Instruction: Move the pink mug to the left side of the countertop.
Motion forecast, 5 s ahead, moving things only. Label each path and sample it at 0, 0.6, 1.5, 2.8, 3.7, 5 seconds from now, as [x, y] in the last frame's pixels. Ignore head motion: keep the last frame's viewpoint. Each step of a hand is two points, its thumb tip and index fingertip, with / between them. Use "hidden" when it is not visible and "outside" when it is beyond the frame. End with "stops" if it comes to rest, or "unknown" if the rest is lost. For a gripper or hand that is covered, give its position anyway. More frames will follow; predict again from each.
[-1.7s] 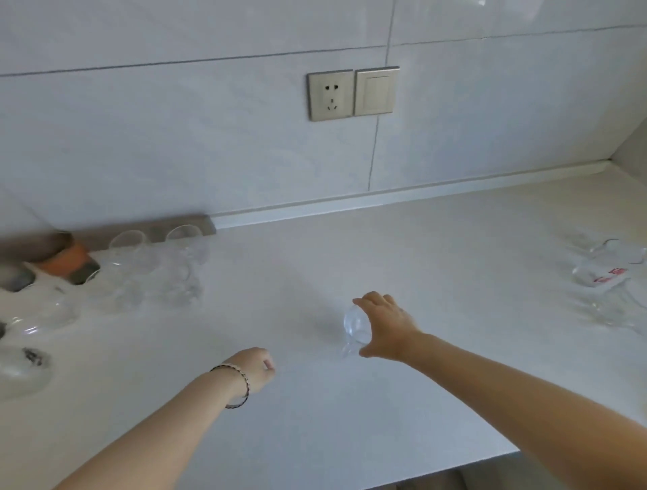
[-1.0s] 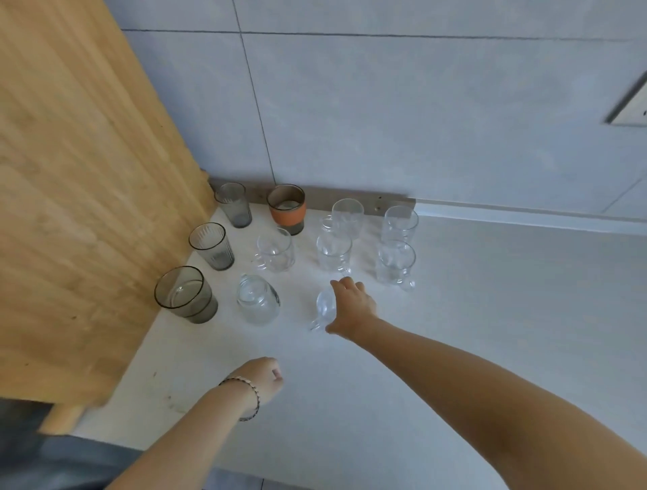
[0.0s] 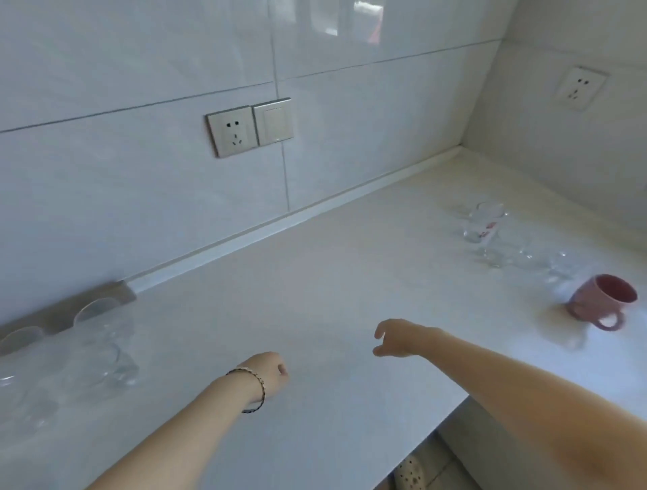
pink mug: [602, 300] [602, 300] [602, 300] hidden [623, 287] [343, 439]
greenish clear glass mug: [502, 250] [528, 227] [397, 277] [116, 426] stops
left hand: [282, 369]/[286, 377] [436, 293]/[439, 297] [325, 346]/[328, 350] [125, 485]/[129, 487] [494, 330]/[485, 333] outside
right hand: [373, 348]/[375, 332] [507, 246]/[519, 228] [388, 298]/[383, 264] [175, 424]/[194, 386] [603, 300]/[601, 290] [334, 466]/[324, 389]

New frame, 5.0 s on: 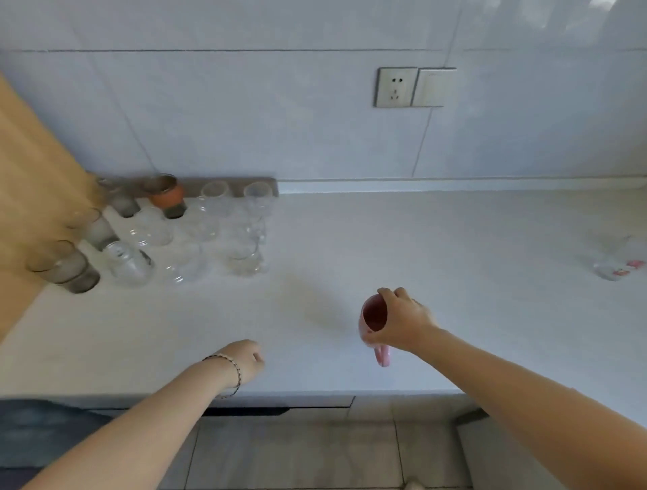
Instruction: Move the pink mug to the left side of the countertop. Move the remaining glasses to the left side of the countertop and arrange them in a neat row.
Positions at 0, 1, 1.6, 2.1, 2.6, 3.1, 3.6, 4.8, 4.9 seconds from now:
pink mug: [376, 323] [46, 314] [36, 319] stops
dimpled clear glass mug: outside outside outside outside outside outside outside [476, 317] [430, 318]
left hand: [258, 356]/[259, 365] outside outside [154, 329]/[154, 335] [398, 338]/[399, 342] [510, 303]/[514, 302] [581, 295]/[585, 299] [381, 331]/[382, 338] [333, 348]/[337, 357]
right hand: [363, 332]/[378, 291] [7, 326]/[46, 292] [14, 320]/[65, 300] [244, 347]/[273, 341] [540, 415]/[547, 416] outside outside [479, 337]/[480, 290] [432, 340]/[432, 292]

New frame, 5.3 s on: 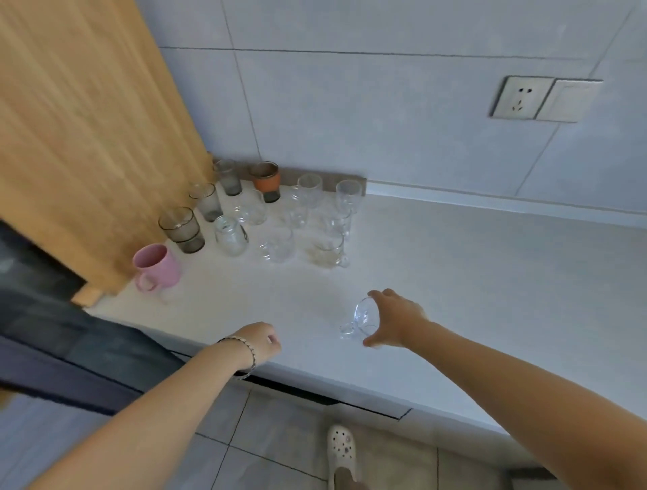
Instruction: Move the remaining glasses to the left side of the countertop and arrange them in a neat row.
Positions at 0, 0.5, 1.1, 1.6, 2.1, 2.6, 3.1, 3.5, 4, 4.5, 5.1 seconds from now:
clear glass with red lettering: outside outside outside outside outside outside outside outside outside [436, 290] [267, 273]
dimpled clear glass mug: [365, 317] [268, 279] [206, 274] stops
left hand: [276, 338]/[276, 345] [198, 300]/[200, 305] [167, 292]/[167, 296] [264, 284]/[260, 286] [495, 319]/[499, 324] [603, 317]/[618, 318] [620, 289]/[629, 291] [614, 287]/[613, 291] [540, 291]/[532, 297] [334, 308]/[334, 314] [225, 310]/[228, 315]
right hand: [362, 340]/[367, 292] [261, 289]/[266, 254] [186, 280]/[208, 245] [313, 288]/[324, 285] [643, 390]/outside outside outside outside outside [426, 297]/[433, 269] [257, 283]/[265, 255]

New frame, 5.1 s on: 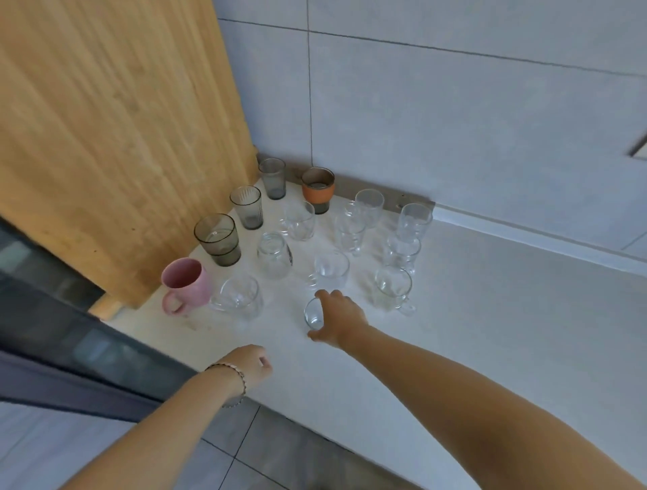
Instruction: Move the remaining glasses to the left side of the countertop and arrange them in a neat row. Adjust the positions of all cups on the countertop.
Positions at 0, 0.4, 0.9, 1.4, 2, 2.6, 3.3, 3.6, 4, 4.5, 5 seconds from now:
wide clear glass cup: outside outside outside outside outside outside [492, 411] [402, 369] [386, 357] [391, 345] hidden
left hand: [266, 361]/[267, 364] [283, 360]/[282, 367] [462, 364]/[457, 369] outside outside outside [343, 434]/[341, 438] [273, 412]/[275, 414] [258, 347]/[259, 351] [251, 224]/[254, 231] [253, 172]/[249, 167]
right hand: [308, 333]/[317, 293] [311, 334]/[330, 291] [598, 417]/[599, 408] outside outside outside [481, 437]/[500, 379] [388, 387]/[416, 347] [364, 355]/[392, 315] [335, 216]/[342, 208] [314, 186]/[321, 186]

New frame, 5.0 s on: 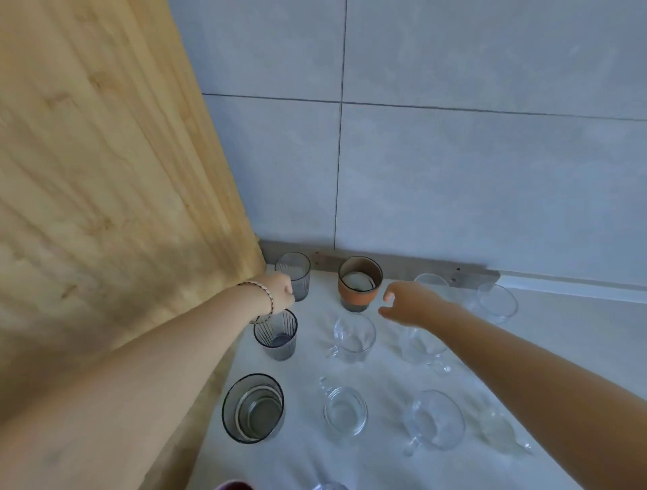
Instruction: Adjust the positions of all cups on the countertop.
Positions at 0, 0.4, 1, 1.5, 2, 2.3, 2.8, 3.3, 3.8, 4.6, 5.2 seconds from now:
glass with orange sleeve: [359, 283] [355, 280] [348, 275] [354, 281] stops
tall clear glass mug: [431, 284] [431, 284] [431, 284] [431, 284] [431, 284] [414, 288] [418, 287] stops
tall clear glass mug: [493, 303] [493, 303] [493, 303] [493, 303] [493, 303] [483, 303] [481, 297] [481, 298] [486, 301] stops
dark-rimmed ribbed tumbler: [276, 333] [276, 333] [276, 333] [276, 333] [276, 333] [276, 333] [276, 333] [276, 333] [280, 331] [288, 322] [283, 324]
faceted clear glass mug: [354, 337] [354, 337] [354, 337] [354, 337] [354, 337] [354, 337] [354, 337] [354, 337] [354, 337] [342, 333] [345, 335]
left hand: [283, 292]/[284, 295] [304, 282]/[284, 248] [307, 284]/[291, 251] [341, 256]/[322, 219] [420, 305]/[447, 279] [429, 303]/[405, 271] [434, 298]/[412, 262] [438, 299]/[413, 259] [294, 329]/[265, 289] [302, 328]/[278, 293] [430, 357]/[412, 314]
right hand: [382, 305]/[383, 296] [341, 290]/[371, 256] [332, 285]/[364, 254] [367, 275]/[394, 250] [484, 321]/[481, 278] [470, 312]/[494, 280] [467, 308]/[492, 274] [467, 311]/[501, 277] [344, 350]/[366, 308] [327, 353]/[349, 307] [475, 350]/[501, 316]

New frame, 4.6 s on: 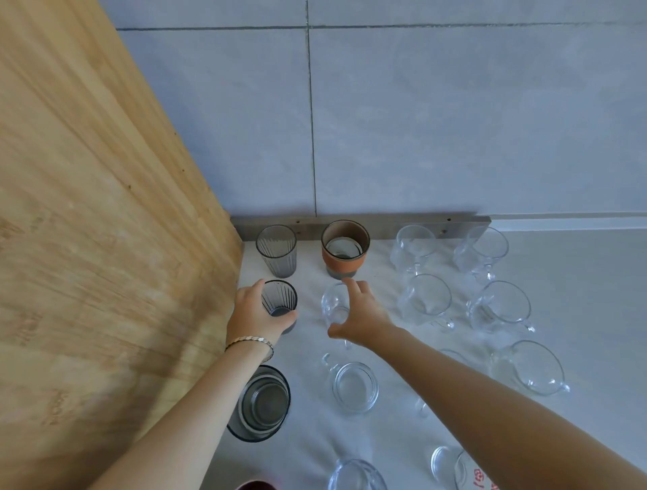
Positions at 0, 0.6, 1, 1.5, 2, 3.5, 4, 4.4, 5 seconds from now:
greenish clear glass mug: [528, 369] [528, 369] [528, 369] [528, 369] [528, 369] [528, 369] [528, 369] [528, 369] [514, 381]
glass mug with black logo: [355, 386] [355, 386] hidden hidden hidden [334, 392] [344, 385] [350, 389] [350, 389]
left hand: [297, 308]/[263, 274] [437, 318]/[412, 275] [453, 320]/[429, 278] [450, 324]/[421, 274] [452, 324]/[417, 270] [291, 425]/[243, 363] [291, 428]/[242, 366] [316, 427]/[278, 362] [461, 417]/[450, 345]
right hand: [327, 330]/[342, 277] [479, 302]/[501, 263] [483, 327]/[507, 291] [485, 327]/[510, 290] [487, 332]/[521, 290] [338, 430]/[330, 352] [333, 403]/[352, 349] [367, 413]/[387, 354] [511, 401]/[544, 364]

